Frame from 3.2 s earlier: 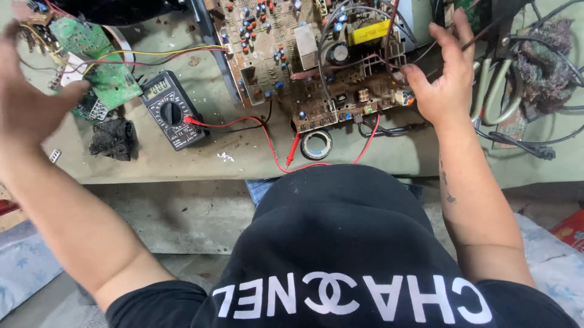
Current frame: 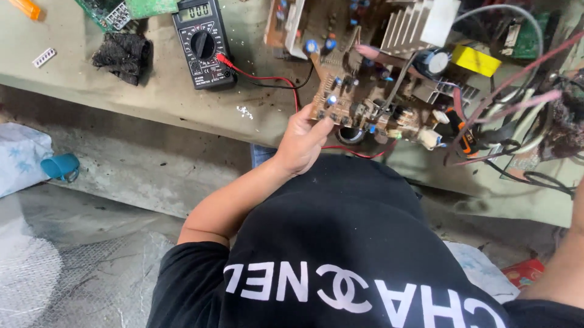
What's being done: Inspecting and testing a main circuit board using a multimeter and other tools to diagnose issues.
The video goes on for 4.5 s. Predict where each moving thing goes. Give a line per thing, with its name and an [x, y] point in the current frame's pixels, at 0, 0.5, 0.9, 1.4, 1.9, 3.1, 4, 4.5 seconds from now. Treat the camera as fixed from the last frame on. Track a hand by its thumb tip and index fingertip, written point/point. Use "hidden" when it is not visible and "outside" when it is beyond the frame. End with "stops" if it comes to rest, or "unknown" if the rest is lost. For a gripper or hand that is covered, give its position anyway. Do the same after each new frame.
brown main circuit board: [383, 55] [382, 70] [398, 70] [401, 97] [397, 113] [384, 88] [369, 69] [370, 64]
left hand: [331, 120]/[331, 100] [290, 83]/[315, 53] [278, 63]/[296, 47] [314, 96]/[296, 75] [321, 101]/[324, 101] [308, 77]/[311, 78] [294, 70]/[298, 63] [297, 58]/[306, 58]

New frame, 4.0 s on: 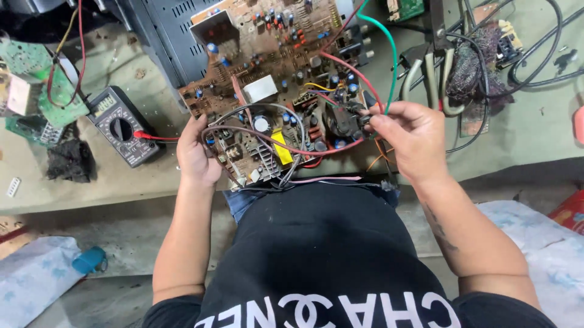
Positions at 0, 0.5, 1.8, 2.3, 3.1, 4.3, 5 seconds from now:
brown main circuit board: [278, 87] [271, 84] [237, 48] [240, 52] [243, 38] [245, 46] [265, 80]
left hand: [205, 118]/[208, 111] [201, 108]/[213, 104] [152, 74]/[157, 58] [157, 76]/[151, 56] [146, 53]/[156, 43] [235, 108]/[219, 80] [245, 120]/[224, 72]
right hand: [369, 116]/[374, 105] [378, 103]/[380, 93] [365, 40]/[369, 42] [362, 28]/[371, 41] [363, 19]/[366, 24] [460, 70]/[462, 66] [387, 111]/[390, 91]

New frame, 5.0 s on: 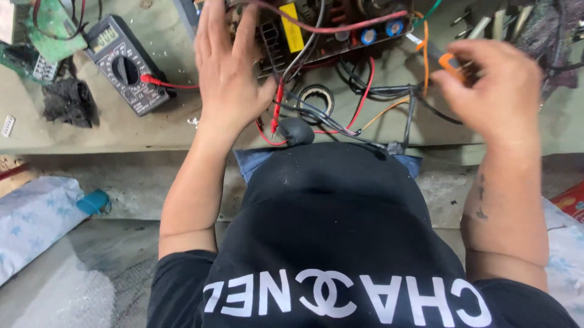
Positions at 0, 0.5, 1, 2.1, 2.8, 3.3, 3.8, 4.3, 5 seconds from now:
brown main circuit board: [306, 20] [307, 45] [294, 56] [297, 23] stops
pink ribbon cable: [278, 48] [278, 48] [318, 107] [266, 86] [263, 92] [238, 84] [231, 87] [217, 94] [219, 92]
black power cord with plug: [395, 148] [395, 148] [392, 142] [374, 104] [357, 121] hidden hidden hidden hidden
left hand: [271, 71]/[254, 4] [270, 65]/[252, 38] [268, 63]/[248, 71] [365, 144]/[364, 104] [364, 157]/[379, 140] [338, 117]/[346, 108] [340, 111]/[344, 103] [337, 123]/[345, 112] [323, 123]/[332, 120]
right hand: [439, 75]/[449, 50] [438, 110]/[430, 111] [361, 135]/[366, 123] [401, 131]/[399, 124] [373, 161]/[373, 151] [403, 110]/[410, 105] [388, 114]/[388, 107] [348, 119]/[359, 112] [365, 114]/[368, 118]

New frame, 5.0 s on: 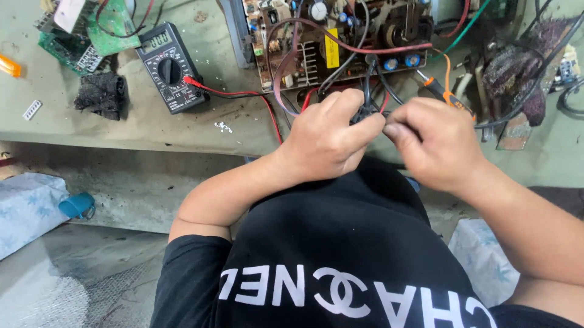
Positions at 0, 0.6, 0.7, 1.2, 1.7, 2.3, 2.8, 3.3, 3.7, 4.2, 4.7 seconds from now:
pink ribbon cable: [278, 87] [286, 81] [286, 81] [285, 81] [283, 83] [286, 90] [388, 95] [387, 98] [387, 100] [377, 107] [335, 133]
black rubber anode cap: hidden hidden hidden hidden hidden hidden [287, 150] [316, 145] [247, 152] [288, 179] [311, 158]
left hand: [359, 125]/[368, 122] [369, 113]/[373, 110] [370, 114]/[371, 112] [369, 118]/[377, 106] [369, 119]/[369, 112] [378, 130]/[384, 115] [255, 94]/[258, 84] [308, 152]/[307, 145] [235, 139]/[249, 139] [291, 169]/[291, 165] [309, 156]/[318, 143]
right hand: [390, 124]/[392, 128] [398, 108]/[405, 121] [398, 107]/[410, 127] [390, 117]/[388, 123] [383, 127]/[383, 123] [389, 127]/[399, 123] [472, 84]/[463, 90] unknown

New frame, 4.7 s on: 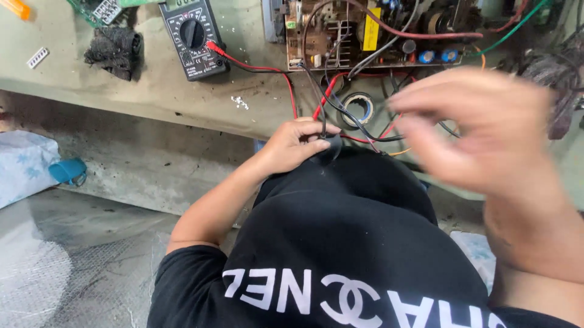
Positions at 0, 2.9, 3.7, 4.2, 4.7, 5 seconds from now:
red test probe with lead: [325, 97] [325, 97] [325, 97] [325, 97] [320, 118] [286, 104]
left hand: [328, 143]/[338, 130] [312, 95]/[321, 104] [300, 99]/[300, 96] [326, 135]/[312, 120] [294, 133]/[309, 127] [273, 112]/[282, 100]

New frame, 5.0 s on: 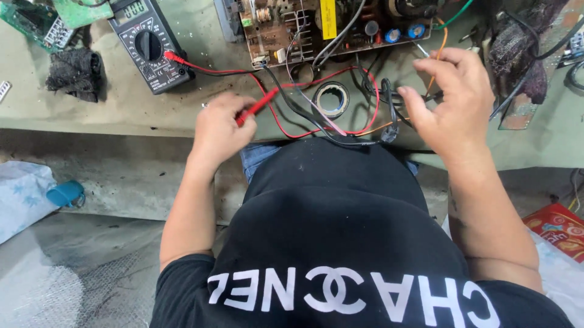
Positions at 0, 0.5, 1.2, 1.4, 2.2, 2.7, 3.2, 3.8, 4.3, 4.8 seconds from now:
black digital multimeter: [151, 45] [151, 45] [151, 45] [151, 45] [151, 45] [137, 58] [136, 61] [136, 61] [133, 60] [129, 66]
red test probe with lead: [258, 106] [225, 93] [260, 83] [259, 85] [261, 91] stops
black test lead: [219, 75] [219, 75] [219, 75] [219, 75] [245, 99] [210, 85] [241, 89] [185, 125] [64, 101] [163, 109]
black power cord with plug: [390, 133] [390, 133] [406, 118] [384, 141] stops
left hand: [246, 116]/[254, 103] [282, 132]/[278, 118] [200, 161]/[188, 164] [230, 143]/[230, 139] [226, 114]/[224, 116] [161, 102]/[156, 91] [226, 104]/[234, 79] [173, 132]/[181, 126] outside [94, 67]/[69, 57]
right hand: [405, 86]/[420, 64] [425, 80]/[438, 59] [397, 98]/[411, 80] [393, 130]/[382, 117] [407, 67]/[399, 49] [408, 55]/[398, 45] [418, 44]/[404, 35] [424, 35]/[408, 36] [422, 33]/[403, 29] [437, 69]/[433, 47]

